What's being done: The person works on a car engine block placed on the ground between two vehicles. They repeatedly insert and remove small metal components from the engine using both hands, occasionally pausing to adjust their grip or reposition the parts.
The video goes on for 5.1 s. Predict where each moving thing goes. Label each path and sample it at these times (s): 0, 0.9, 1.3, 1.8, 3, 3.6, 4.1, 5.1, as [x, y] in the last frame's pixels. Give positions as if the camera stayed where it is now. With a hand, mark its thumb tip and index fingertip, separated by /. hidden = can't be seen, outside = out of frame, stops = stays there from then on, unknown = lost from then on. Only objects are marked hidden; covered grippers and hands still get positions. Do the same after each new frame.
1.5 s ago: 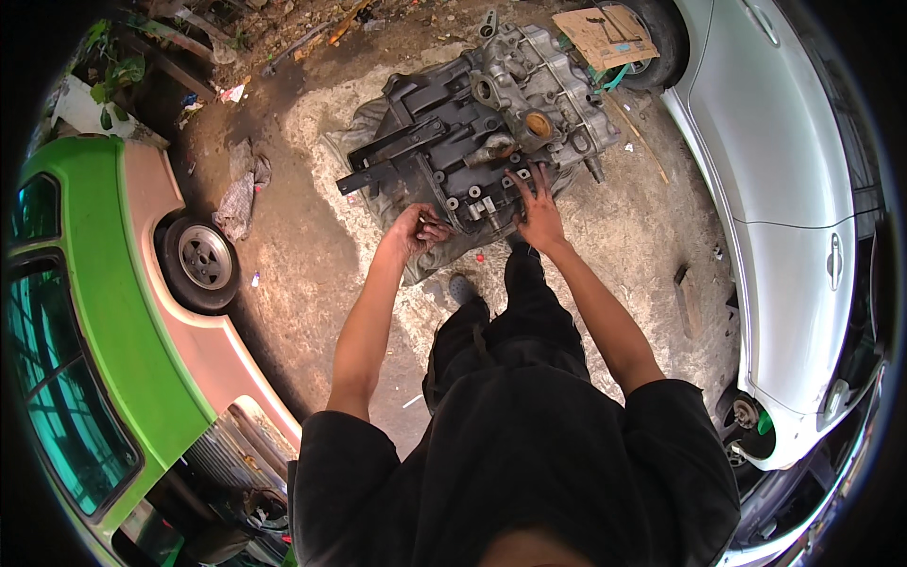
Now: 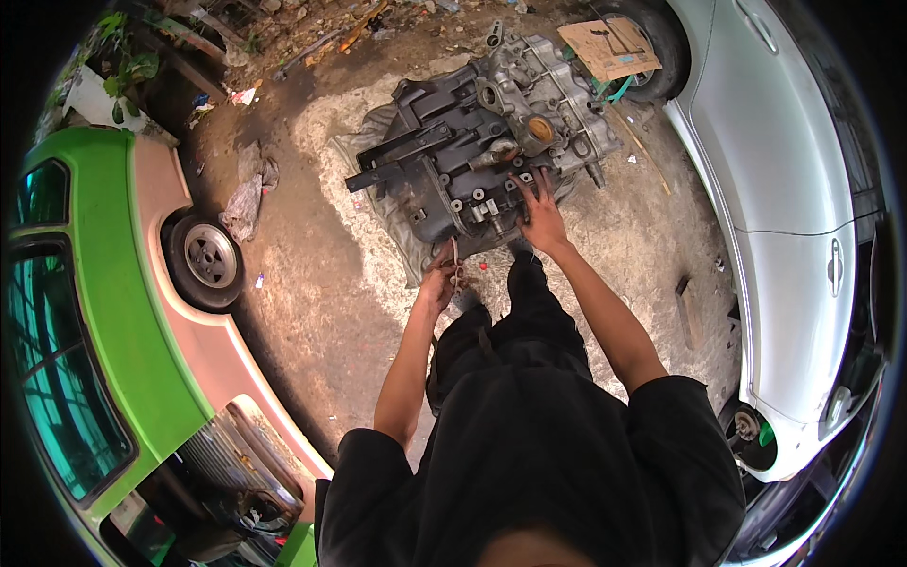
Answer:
small metal wrench: [455, 261] [442, 239] [440, 237] [440, 235] [467, 259] [465, 265] [463, 261] [445, 245]
left hand: [456, 266]/[453, 241] [442, 234]/[454, 236] [436, 232]/[450, 234] [434, 227]/[452, 237] [469, 253]/[458, 238] [461, 246]/[448, 239] [455, 240]/[452, 235] [445, 234]/[454, 237]

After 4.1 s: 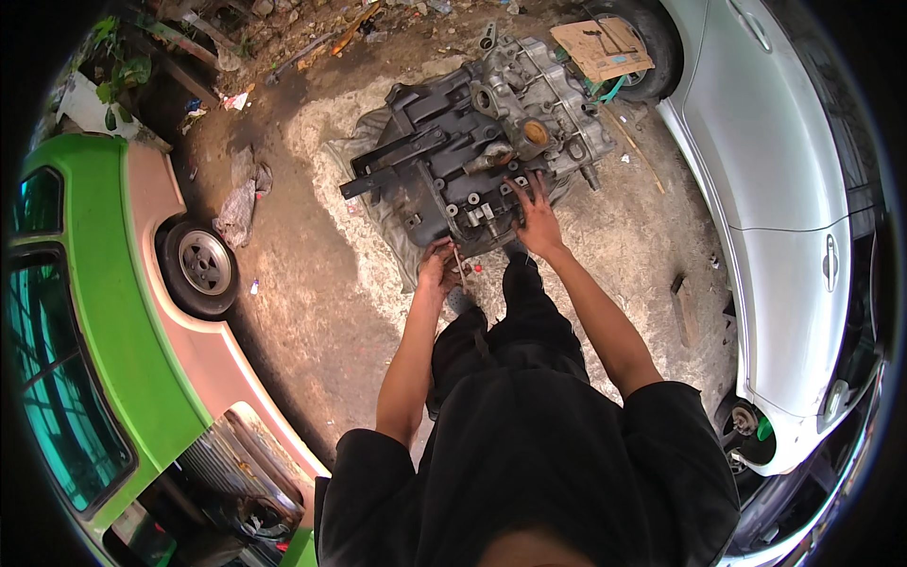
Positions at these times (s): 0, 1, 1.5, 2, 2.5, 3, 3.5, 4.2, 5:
small metal wrench: [459, 265] [440, 249] [438, 248] [437, 242] [444, 253] [462, 259] [469, 261] [455, 251] [441, 260]
left hand: [451, 244]/[447, 239] [440, 238]/[449, 241] [442, 236]/[449, 240] [440, 227]/[448, 236] [449, 240]/[454, 246] [471, 254]/[452, 236] [474, 253]/[458, 240] [457, 250]/[449, 234] [443, 236]/[447, 234]

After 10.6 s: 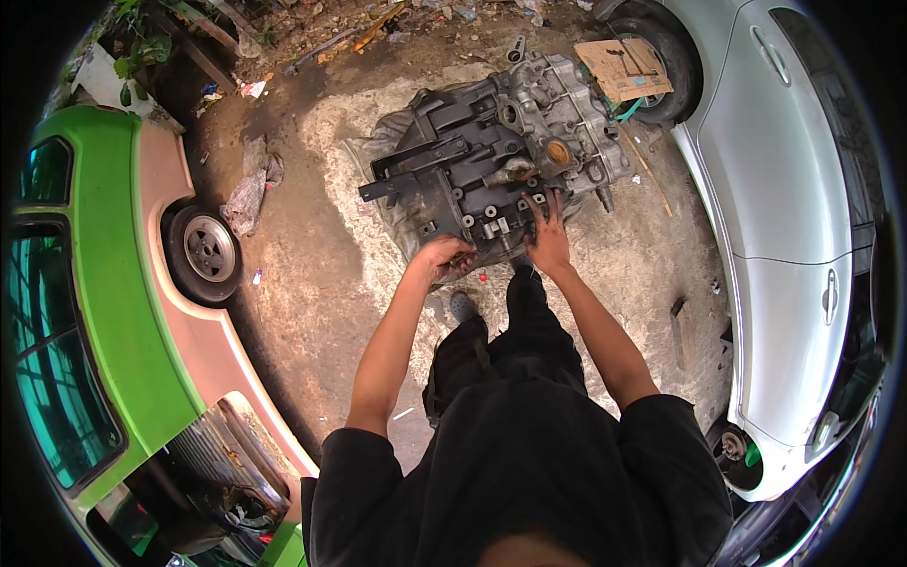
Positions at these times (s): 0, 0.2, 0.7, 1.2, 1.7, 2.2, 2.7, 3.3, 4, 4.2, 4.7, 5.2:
small metal wrench: [458, 258] [465, 263] [483, 270] [466, 266] [463, 279] [454, 268] [450, 251] [455, 260] [473, 268] [482, 270] [473, 262] [471, 270]
left hand: [472, 247]/[473, 252] [478, 252]/[477, 253] [488, 270]/[464, 252] [465, 258]/[460, 248] [469, 259]/[466, 250] [456, 251]/[466, 249] [450, 237]/[462, 247] [466, 252]/[469, 254] [477, 267]/[470, 251] [482, 268]/[468, 248] [475, 261]/[464, 245] [472, 254]/[468, 243]

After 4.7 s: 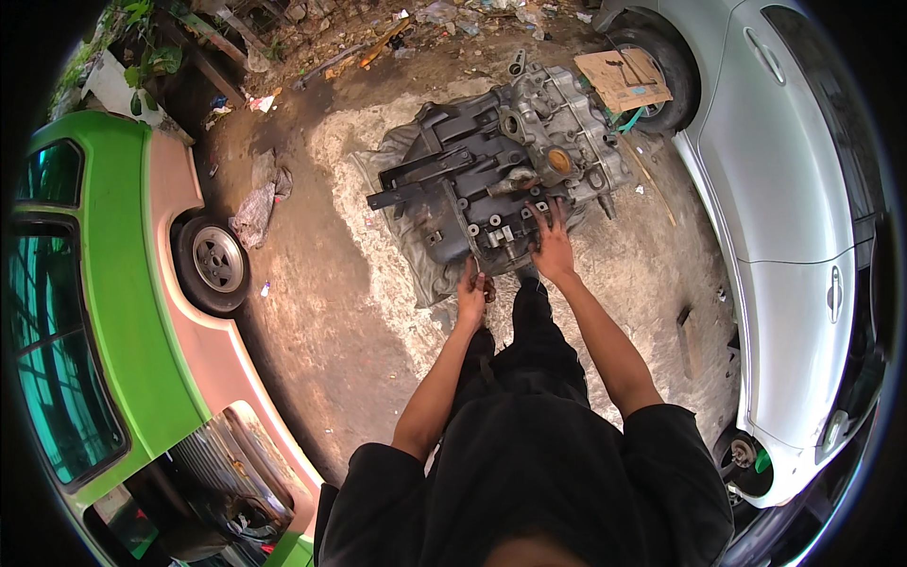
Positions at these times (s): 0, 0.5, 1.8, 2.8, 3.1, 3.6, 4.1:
small metal wrench: [479, 272] [477, 280] [471, 283] [457, 279] [454, 276] [455, 274] [454, 268]
left hand: [481, 271]/[469, 256] [478, 264]/[473, 253] [472, 270]/[470, 259] [464, 261]/[470, 259] stops

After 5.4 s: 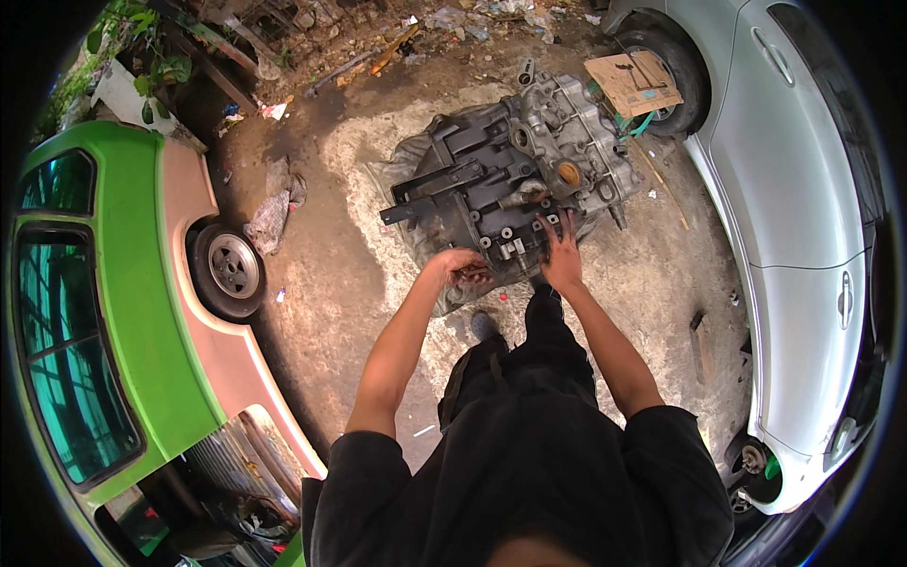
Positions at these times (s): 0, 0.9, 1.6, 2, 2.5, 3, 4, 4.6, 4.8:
small metal wrench: [472, 269] [483, 277] [495, 283] [498, 279] [491, 274] stops
left hand: [485, 262]/[489, 271] [494, 275]/[493, 275] [503, 285]/[485, 270] [509, 287]/[479, 271] [505, 279]/[495, 280] [505, 274]/[479, 276] [505, 283]/[502, 297] [501, 278]/[500, 290] [502, 276]/[497, 280]
right hand: [545, 255]/[539, 214] [547, 257]/[539, 218] [548, 255]/[542, 214] [550, 256]/[542, 215] [543, 243]/[540, 215] [540, 250]/[537, 221] [538, 236]/[544, 211] stops

